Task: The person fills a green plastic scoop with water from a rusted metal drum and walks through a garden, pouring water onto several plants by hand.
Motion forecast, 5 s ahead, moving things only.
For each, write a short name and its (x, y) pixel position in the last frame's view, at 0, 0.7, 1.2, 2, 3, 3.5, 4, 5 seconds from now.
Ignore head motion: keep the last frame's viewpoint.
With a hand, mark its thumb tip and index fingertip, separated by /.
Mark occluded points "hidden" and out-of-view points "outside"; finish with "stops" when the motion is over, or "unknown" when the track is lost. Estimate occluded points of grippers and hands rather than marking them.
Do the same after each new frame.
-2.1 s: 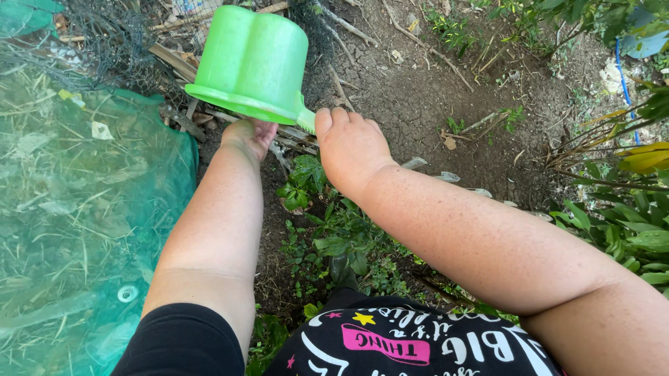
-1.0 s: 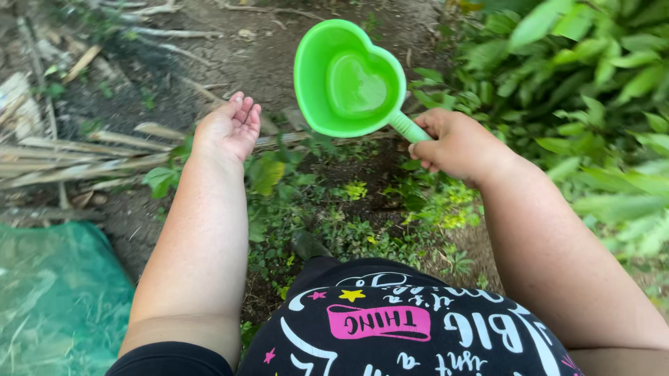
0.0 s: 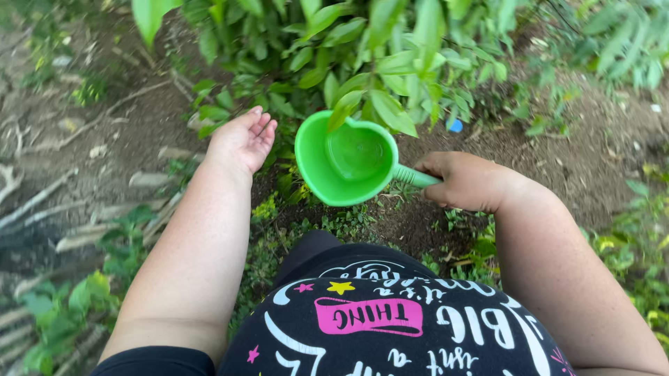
green heart-shaped plastic scoop: (348, 159) (453, 183) outside outside outside outside outside outside
left hand: (256, 112)/(261, 111) (389, 132)/(392, 136) (502, 164)/(502, 170) outside outside outside outside outside
right hand: (424, 194)/(415, 179) (480, 268)/(478, 251) outside/(607, 361) outside outside outside outside outside

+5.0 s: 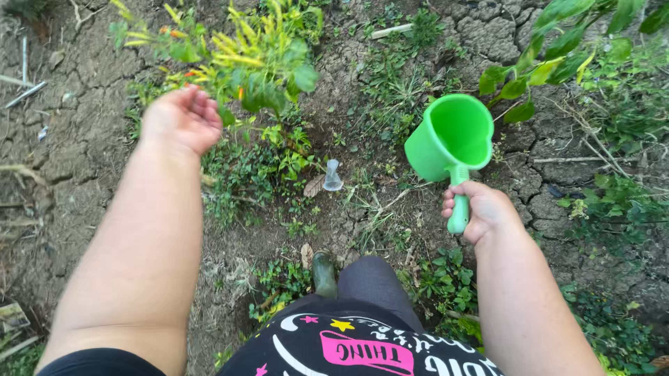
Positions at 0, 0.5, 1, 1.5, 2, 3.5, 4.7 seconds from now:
green heart-shaped plastic scoop: (451, 139) (428, 74) outside outside outside outside outside
left hand: (187, 89)/(195, 90) (284, 54)/(296, 51) (301, 18)/(314, 32) outside outside outside outside
right hand: (454, 187)/(452, 185) (438, 117)/(436, 117) (464, 16)/(462, 19) outside outside outside outside

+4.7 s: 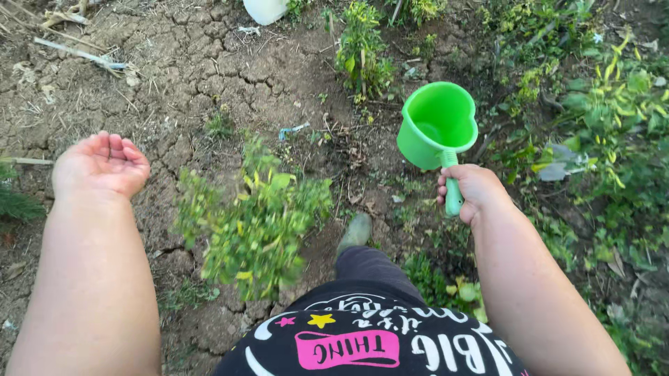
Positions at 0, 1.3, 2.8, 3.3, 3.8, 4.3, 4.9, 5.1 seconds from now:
green heart-shaped plastic scoop: (437, 126) outside outside outside outside outside outside outside
left hand: (100, 139)/(107, 138) outside outside outside outside outside outside outside
right hand: (446, 170)/(444, 174) outside outside outside outside outside outside outside

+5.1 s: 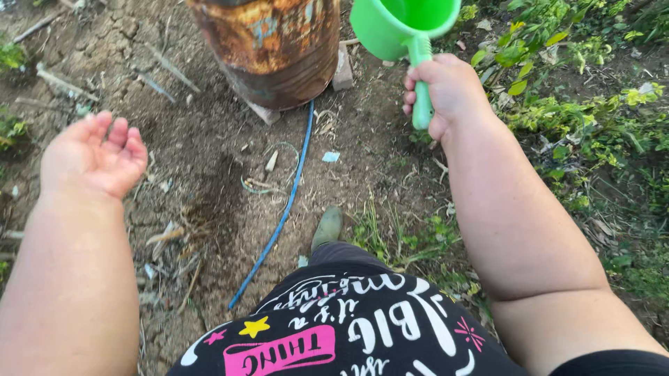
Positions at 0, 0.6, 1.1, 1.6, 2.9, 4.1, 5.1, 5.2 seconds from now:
green heart-shaped plastic scoop: (406, 19) outside outside outside outside (573, 143) outside outside
left hand: (95, 123)/(107, 123) outside outside outside outside (521, 139)/(485, 149) outside outside
right hand: (413, 73)/(416, 73) outside outside outside outside (521, 162)/(493, 156) outside outside

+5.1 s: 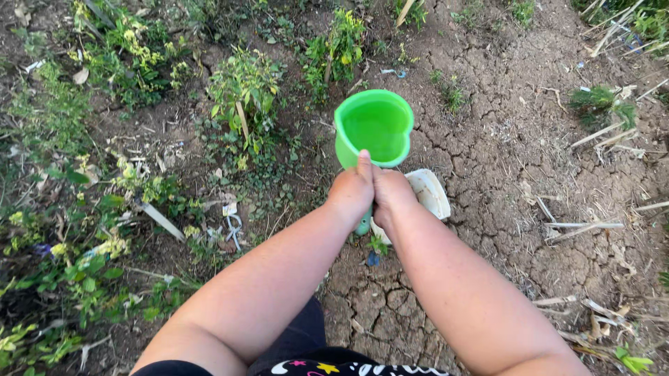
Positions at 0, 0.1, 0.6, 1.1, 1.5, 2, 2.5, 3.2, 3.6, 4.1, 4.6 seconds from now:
green heart-shaped plastic scoop: (373, 131) (381, 118) (362, 64) outside outside outside outside outside outside outside outside
left hand: (363, 152)/(369, 179) (375, 140)/(375, 168) (274, 54)/(289, 80) (221, 1)/(230, 12) outside outside outside outside outside outside outside
right hand: (365, 160)/(355, 168) (374, 143)/(364, 150) (363, 93)/(362, 98) (357, 17)/(357, 21) outside outside outside outside outside outside outside

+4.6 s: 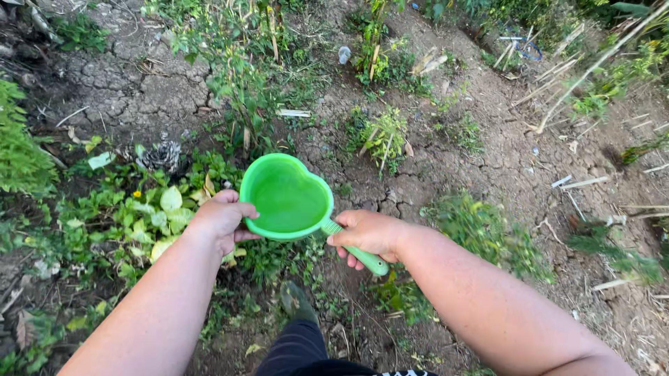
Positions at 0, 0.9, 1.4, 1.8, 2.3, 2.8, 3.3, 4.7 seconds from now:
green heart-shaped plastic scoop: (286, 198) (280, 68) (316, 22) outside outside outside outside outside
left hand: (257, 211)/(252, 203) (254, 74)/(248, 72) (293, 32)/(286, 33) outside outside outside/(213, 0) outside/(202, 0) outside
right hand: (331, 240)/(332, 240) (319, 95)/(322, 98) (351, 48)/(353, 51) (339, 13)/(340, 14) outside outside outside outside

